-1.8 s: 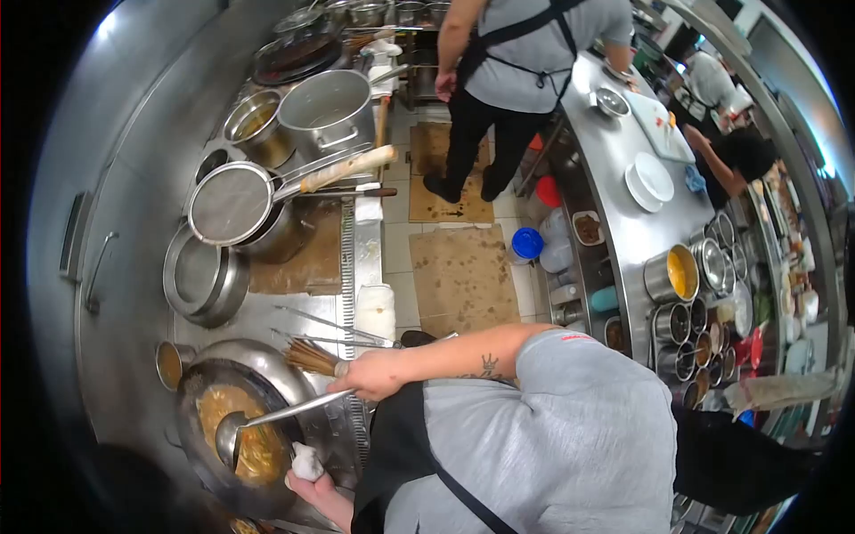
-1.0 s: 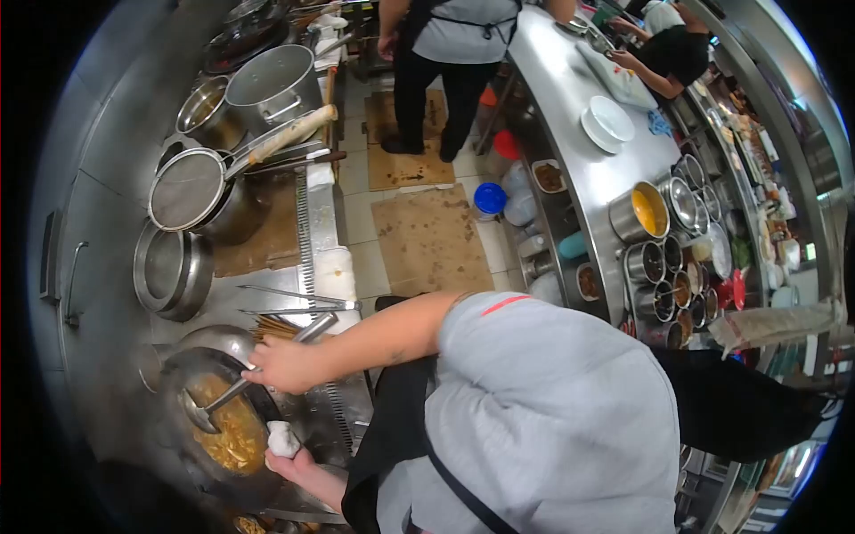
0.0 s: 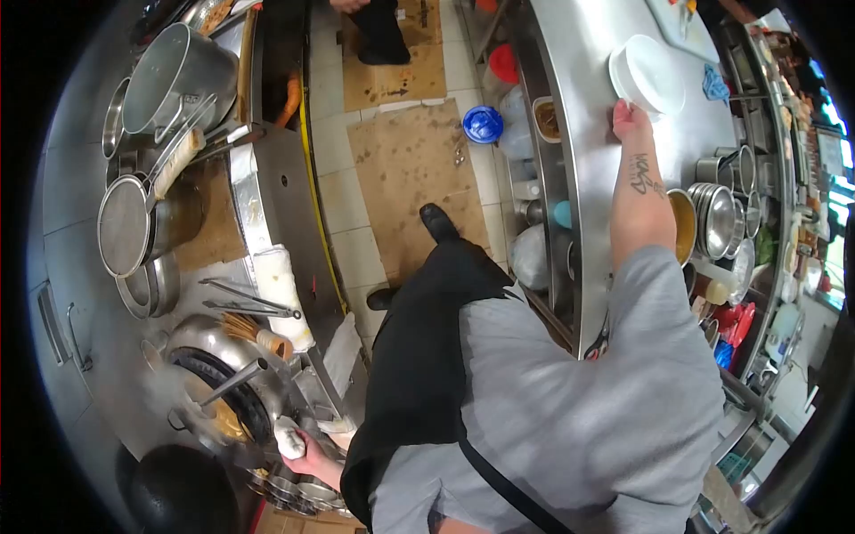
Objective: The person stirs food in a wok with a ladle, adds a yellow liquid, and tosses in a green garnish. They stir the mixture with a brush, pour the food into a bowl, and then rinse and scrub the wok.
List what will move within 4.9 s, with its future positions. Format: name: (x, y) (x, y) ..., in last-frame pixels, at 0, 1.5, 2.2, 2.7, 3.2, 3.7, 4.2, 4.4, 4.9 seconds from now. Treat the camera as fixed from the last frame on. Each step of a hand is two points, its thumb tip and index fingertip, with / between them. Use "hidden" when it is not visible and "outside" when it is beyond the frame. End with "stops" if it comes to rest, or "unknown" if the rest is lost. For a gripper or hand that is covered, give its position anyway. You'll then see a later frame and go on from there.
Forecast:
black wok: (220, 403) (211, 446) (216, 456) (221, 456) (221, 456) (218, 448) (227, 438) stops
long steel ladle: (224, 388) (209, 407) (222, 409) (222, 403) (175, 401) (208, 404) (220, 371) (219, 373) (201, 377)
white folded cloth: (289, 438) (263, 439) (268, 437) (298, 455) (284, 450) (259, 434) (301, 450) (271, 446) (260, 432)
left hand: (277, 450)/(274, 436) (255, 451)/(251, 437) (263, 441)/(260, 430) (299, 464)/(293, 448) (279, 458)/(277, 443) (250, 438)/(249, 429) (299, 457)/(295, 442) (266, 454)/(262, 440) (250, 435)/(251, 427)
right hand: (633, 103)/(626, 100) (222, 411)/(203, 403) (225, 424)/(225, 415) (233, 431)/(234, 420) (188, 426)/(178, 410) (210, 416)/(209, 407) (222, 380)/(209, 388) (224, 377)/(210, 380) (204, 401)/(196, 393)

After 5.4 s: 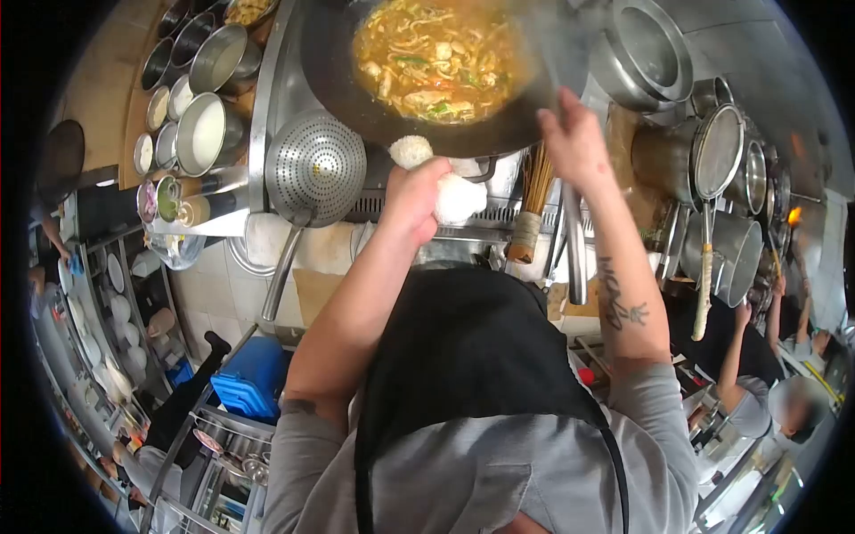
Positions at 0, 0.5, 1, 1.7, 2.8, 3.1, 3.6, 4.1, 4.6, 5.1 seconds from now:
black wok: (441, 64) (439, 59) (443, 42) (445, 43) (451, 180) (535, 293) (589, 418) (607, 457) (611, 456) (609, 450)
long steel ladle: (561, 120) (610, 96) (547, 110) (608, 91) (497, 379) (531, 459) (533, 517) (568, 528) outside (534, 502)
white folded cloth: (449, 187) (435, 197) (444, 185) (446, 181) (379, 325) (402, 390) (489, 441) (565, 447) (599, 441) (596, 450)
left hand: (449, 165)/(450, 155) (434, 172)/(434, 159) (443, 161)/(444, 151) (444, 162)/(452, 160) (378, 316)/(380, 289) (406, 388)/(414, 360) (498, 442)/(505, 430) (573, 448)/(576, 440) (605, 445)/(603, 436) (603, 453)/(603, 443)
right hand: (545, 111)/(553, 95) (615, 150)/(625, 113) (548, 185)/(560, 143) (596, 162)/(606, 122) (503, 412)/(488, 384) (522, 480)/(520, 460) (526, 522)/(531, 515) outside/(564, 530) outside (529, 503)/(530, 501)

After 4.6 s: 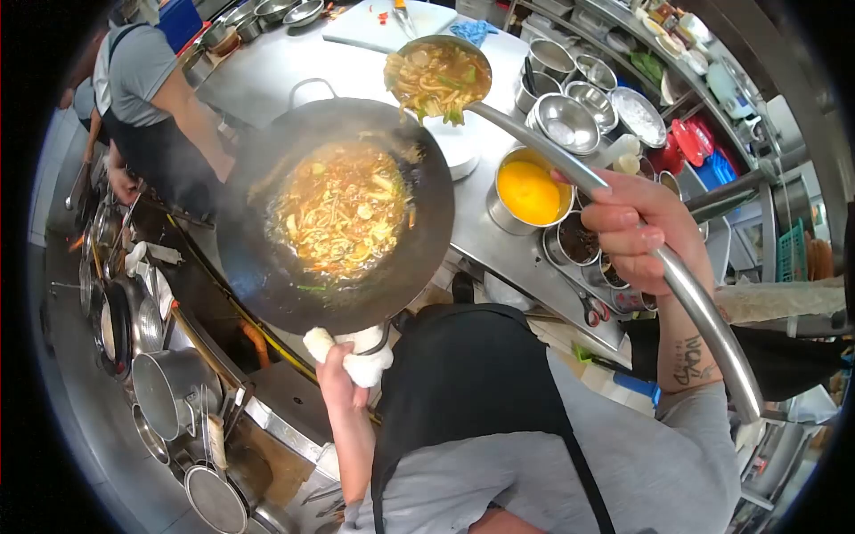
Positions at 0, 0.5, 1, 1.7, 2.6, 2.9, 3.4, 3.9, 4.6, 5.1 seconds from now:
black wok: (335, 216) (337, 224) (326, 212) (327, 206) (319, 197) (332, 184) (329, 186) (326, 187) (307, 189) (324, 185)
long steel ladle: (561, 163) (515, 194) (475, 173) (468, 247) (517, 168) (501, 150) (540, 142) (454, 149) (447, 204) (468, 222)
white folded cloth: (355, 355) (368, 369) (366, 350) (363, 338) (349, 332) (355, 322) (352, 318) (360, 326) (358, 317) (360, 318)
left hand: (346, 345)/(344, 328) (355, 360)/(348, 342) (357, 341)/(344, 318) (349, 327)/(345, 310) (339, 320)/(335, 306) (342, 310)/(342, 297) (340, 307)/(337, 292) (349, 318)/(340, 299) (345, 309)/(334, 292) (343, 307)/(343, 296)
right hand: (609, 184)/(560, 177) (524, 220)/(520, 192) (510, 217)/(498, 178) (510, 263)/(485, 263) (533, 213)/(535, 176) (551, 209)/(539, 173) (613, 186)/(589, 159) (480, 184)/(473, 154) (496, 243)/(481, 227) (527, 245)/(492, 245)

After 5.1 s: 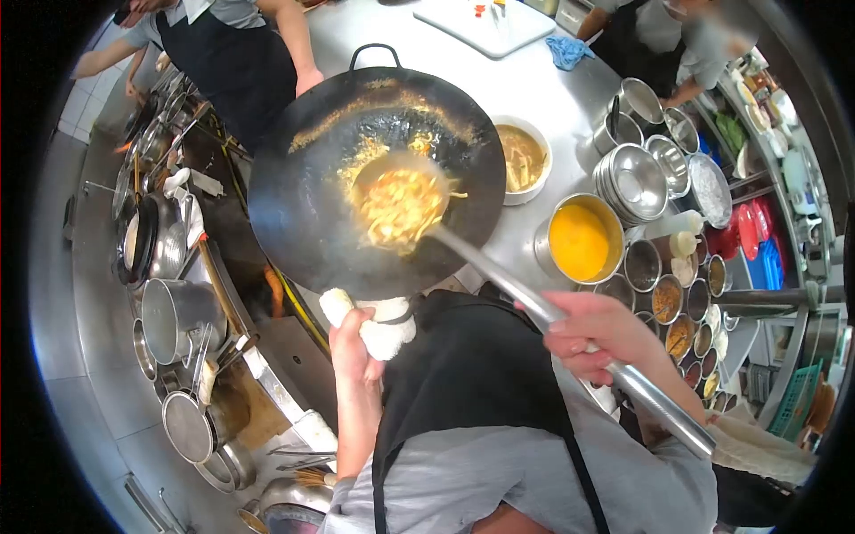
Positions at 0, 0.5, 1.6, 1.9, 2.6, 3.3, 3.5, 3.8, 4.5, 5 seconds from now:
black wok: (377, 183) (357, 181) (327, 192) (310, 199) (364, 197) (361, 196) (353, 198) (340, 200) (322, 226) (322, 238)
long steel ladle: (508, 283) (598, 216) (490, 191) (469, 235) (526, 269) (584, 213) (543, 210) (471, 253) (479, 285) (557, 234)
white folded cloth: (377, 324) (362, 318) (360, 330) (355, 333) (362, 335) (365, 335) (366, 337) (369, 331) (339, 351) (334, 359)
left hand: (363, 310)/(366, 298) (351, 304)/(354, 294) (350, 319)/(343, 297) (345, 320)/(335, 298) (349, 319)/(353, 307) (354, 318)/(357, 304) (355, 320)/(352, 305) (360, 316)/(352, 302) (326, 337)/(327, 327) (325, 347)/(328, 333)
right hand: (557, 328)/(524, 312) (616, 270)/(599, 238) (548, 264)/(539, 221) (508, 290)/(503, 245) (564, 319)/(538, 284) (584, 289)/(597, 248) (557, 275)/(564, 230) (496, 309)/(495, 266) (528, 331)/(508, 301) (554, 288)/(570, 249)

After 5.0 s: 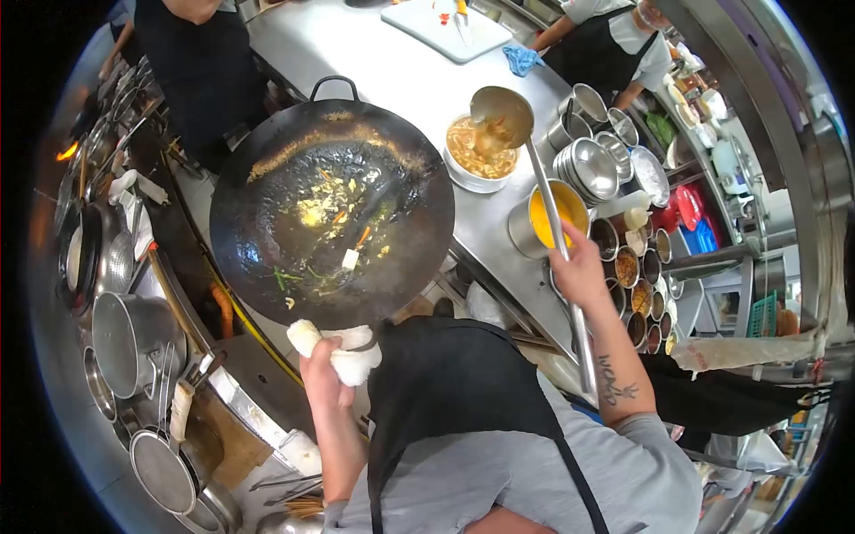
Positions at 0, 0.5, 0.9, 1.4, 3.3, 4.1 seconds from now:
black wok: (333, 215) (330, 364) outside outside stops
long steel ladle: (549, 207) (454, 301) outside outside hidden outside
white folded cloth: (343, 354) (439, 482) outside outside outside outside
left hand: (332, 341)/(330, 327) (427, 483)/(418, 473) outside outside outside outside
right hand: (553, 252)/(559, 219) (545, 349)/(516, 334) outside outside outside outside

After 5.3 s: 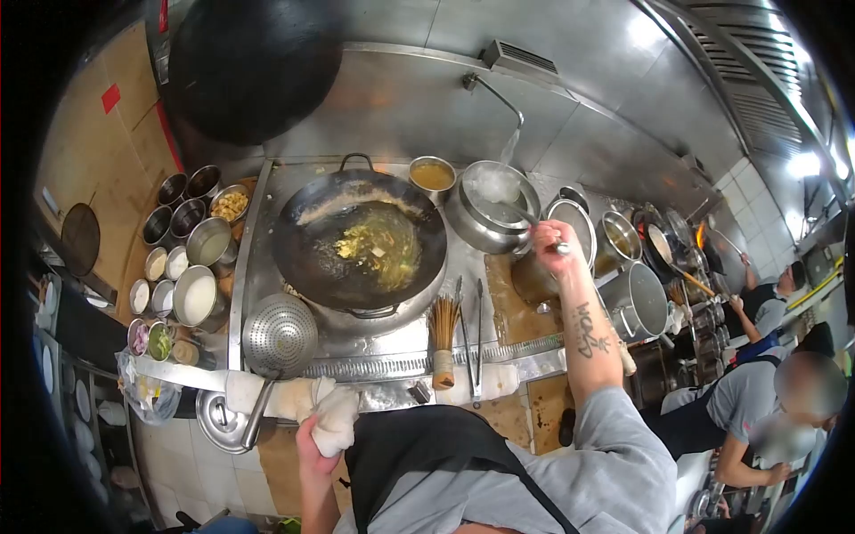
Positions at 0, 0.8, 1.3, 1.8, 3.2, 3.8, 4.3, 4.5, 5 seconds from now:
long steel ladle: (524, 214) (450, 267) (499, 335) (483, 335) stops
white folded cloth: (333, 414) (345, 399) (368, 333) (359, 312) (373, 322) stops
bamboo wok brush: (444, 342) (444, 342) (444, 342) (446, 334) (353, 234) (338, 236) (414, 244) (377, 225) (367, 226)
left hand: (314, 414)/(333, 402) (322, 395)/(343, 386) (355, 319)/(367, 319) (366, 314)/(373, 302) (374, 312)/(369, 308) stops
right hand: (543, 221)/(539, 224) (497, 359)/(485, 334) (504, 419)/(513, 391) (454, 371)/(458, 362) (351, 249)/(356, 247) (329, 238)/(334, 239) (410, 242)/(416, 234) (376, 239)/(385, 232) (374, 240)/(382, 237)

